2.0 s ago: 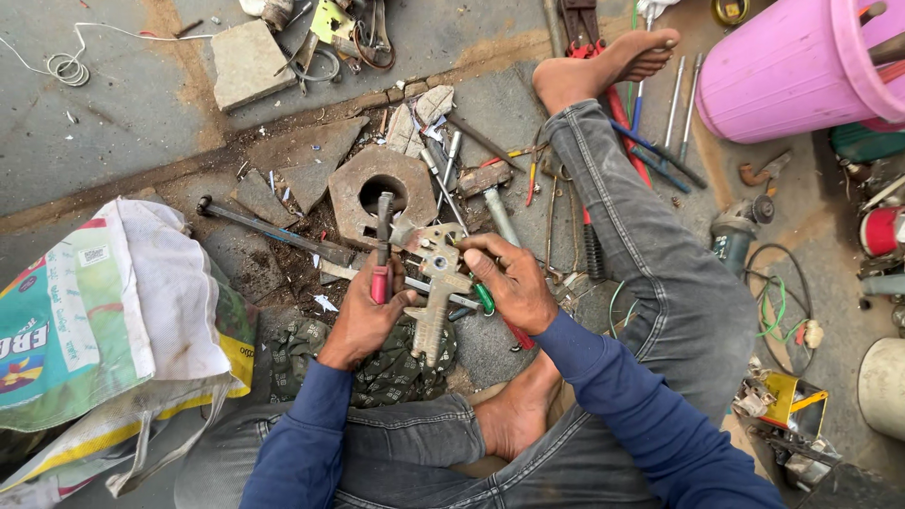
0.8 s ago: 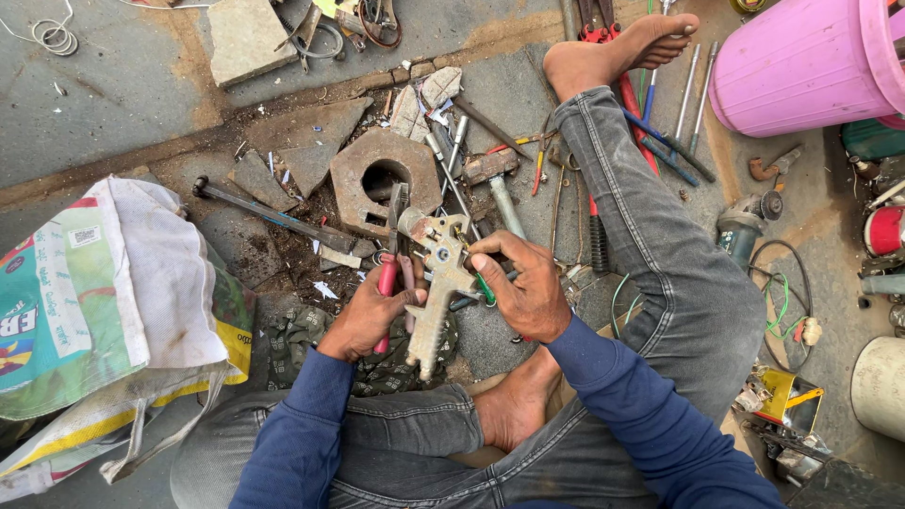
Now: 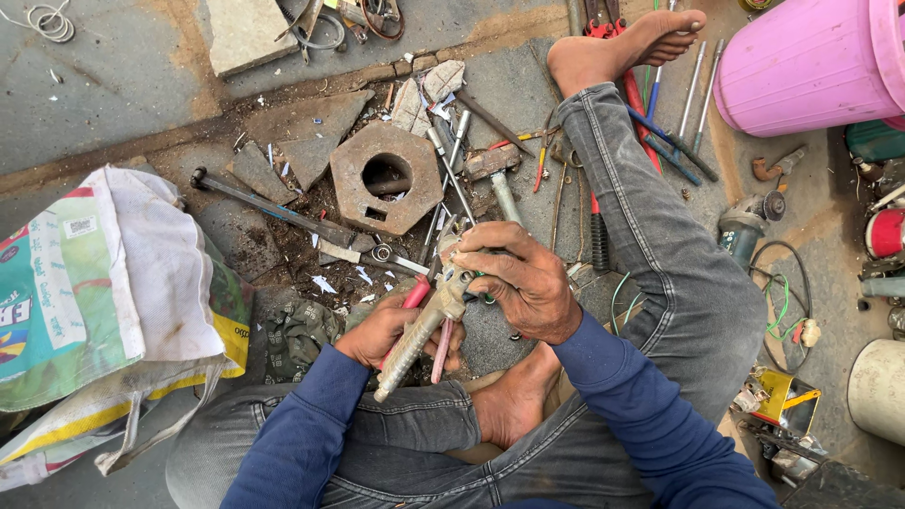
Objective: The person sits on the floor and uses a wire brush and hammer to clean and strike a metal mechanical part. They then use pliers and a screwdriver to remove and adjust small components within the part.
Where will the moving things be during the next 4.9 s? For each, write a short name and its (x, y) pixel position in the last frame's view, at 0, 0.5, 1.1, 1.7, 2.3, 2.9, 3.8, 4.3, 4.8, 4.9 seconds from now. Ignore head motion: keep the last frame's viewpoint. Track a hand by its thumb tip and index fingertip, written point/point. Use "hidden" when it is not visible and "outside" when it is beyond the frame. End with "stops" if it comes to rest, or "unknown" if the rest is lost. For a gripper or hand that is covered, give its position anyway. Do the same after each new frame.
metal spray gun body: (447, 297) (454, 297) (460, 273) (456, 263) (457, 261) (457, 260) (464, 263) (458, 266) stops
red-handled pliers: (428, 283) (431, 284) (413, 260) (398, 246) (399, 245) (398, 244) (399, 253) (392, 251) stops
left hand: (431, 311)/(456, 309) (434, 319)/(463, 307) (438, 300)/(441, 281) (426, 282)/(413, 266) (424, 284)/(415, 266) (422, 284)/(413, 265) (403, 270)/(398, 251) stops
right hand: (468, 291)/(457, 261) (469, 297)/(461, 270) (507, 260)/(494, 211) (500, 250)/(470, 243) (497, 254)/(467, 249) (467, 274)/(456, 267) (483, 258)/(459, 270) (466, 272)/(445, 272) stops

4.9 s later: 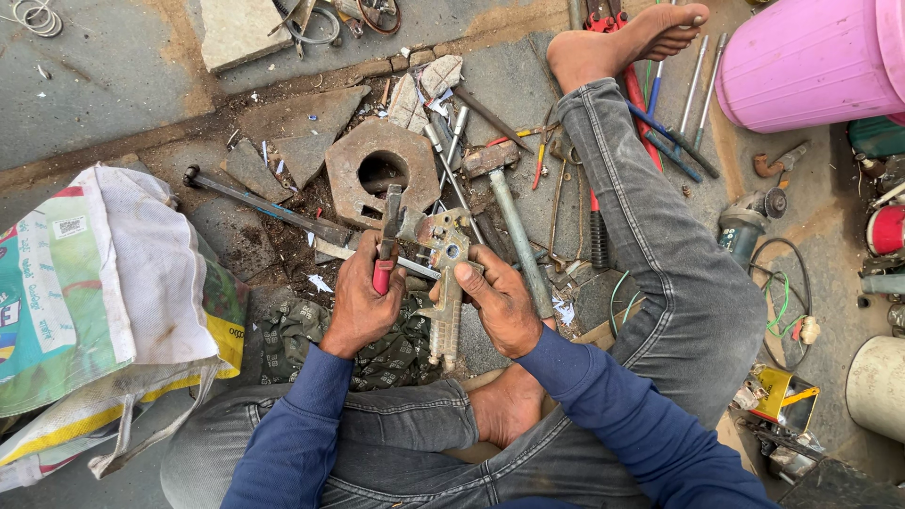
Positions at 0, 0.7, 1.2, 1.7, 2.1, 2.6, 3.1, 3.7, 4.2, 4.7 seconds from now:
metal spray gun body: (451, 262) (448, 261) (445, 262) (480, 222) (476, 223) (529, 166) (536, 132) (538, 127) (484, 176) (469, 173)
red-handled pliers: (386, 249) (385, 251) (387, 251) (377, 234) (375, 233) (275, 215) (270, 210) stops
left hand: (401, 270)/(390, 252) (394, 267)/(384, 244) (385, 267)/(376, 235) (392, 279)/(385, 221) (389, 280)/(381, 225) (320, 251)/(298, 202) (313, 244)/(294, 199) stops
right hand: (463, 268)/(442, 266) (461, 266)/(443, 260) (431, 297)/(427, 290) (476, 260)/(465, 248) (480, 259)/(452, 247) (536, 225)/(547, 192) (546, 192)/(546, 178) (525, 205)/(524, 176) (496, 215)/(478, 191) (486, 214)/(496, 179)

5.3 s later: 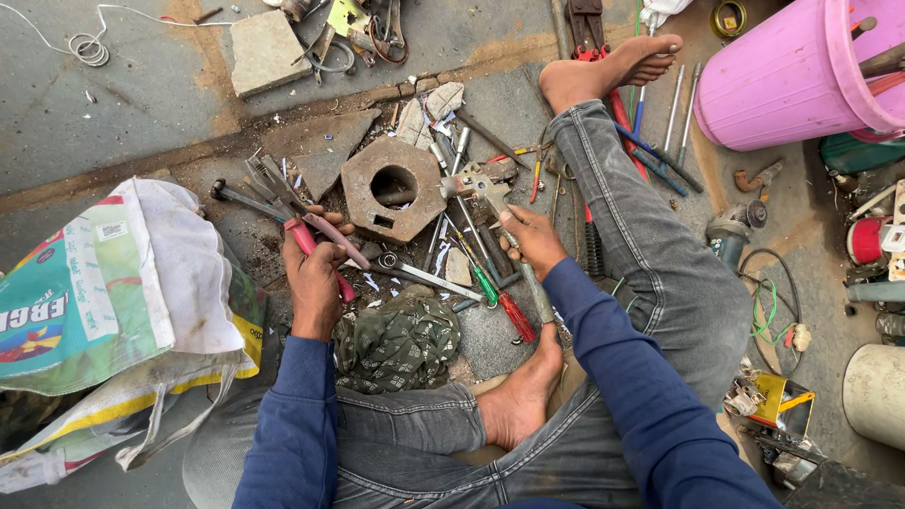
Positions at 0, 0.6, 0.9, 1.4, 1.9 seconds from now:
metal spray gun body: (486, 189) (508, 158) (456, 187) (460, 182) (473, 183)
right hand: (497, 212)/(491, 206) (527, 203)/(535, 170) (478, 220)/(475, 181) (486, 216)/(468, 175) (485, 215)/(484, 177)

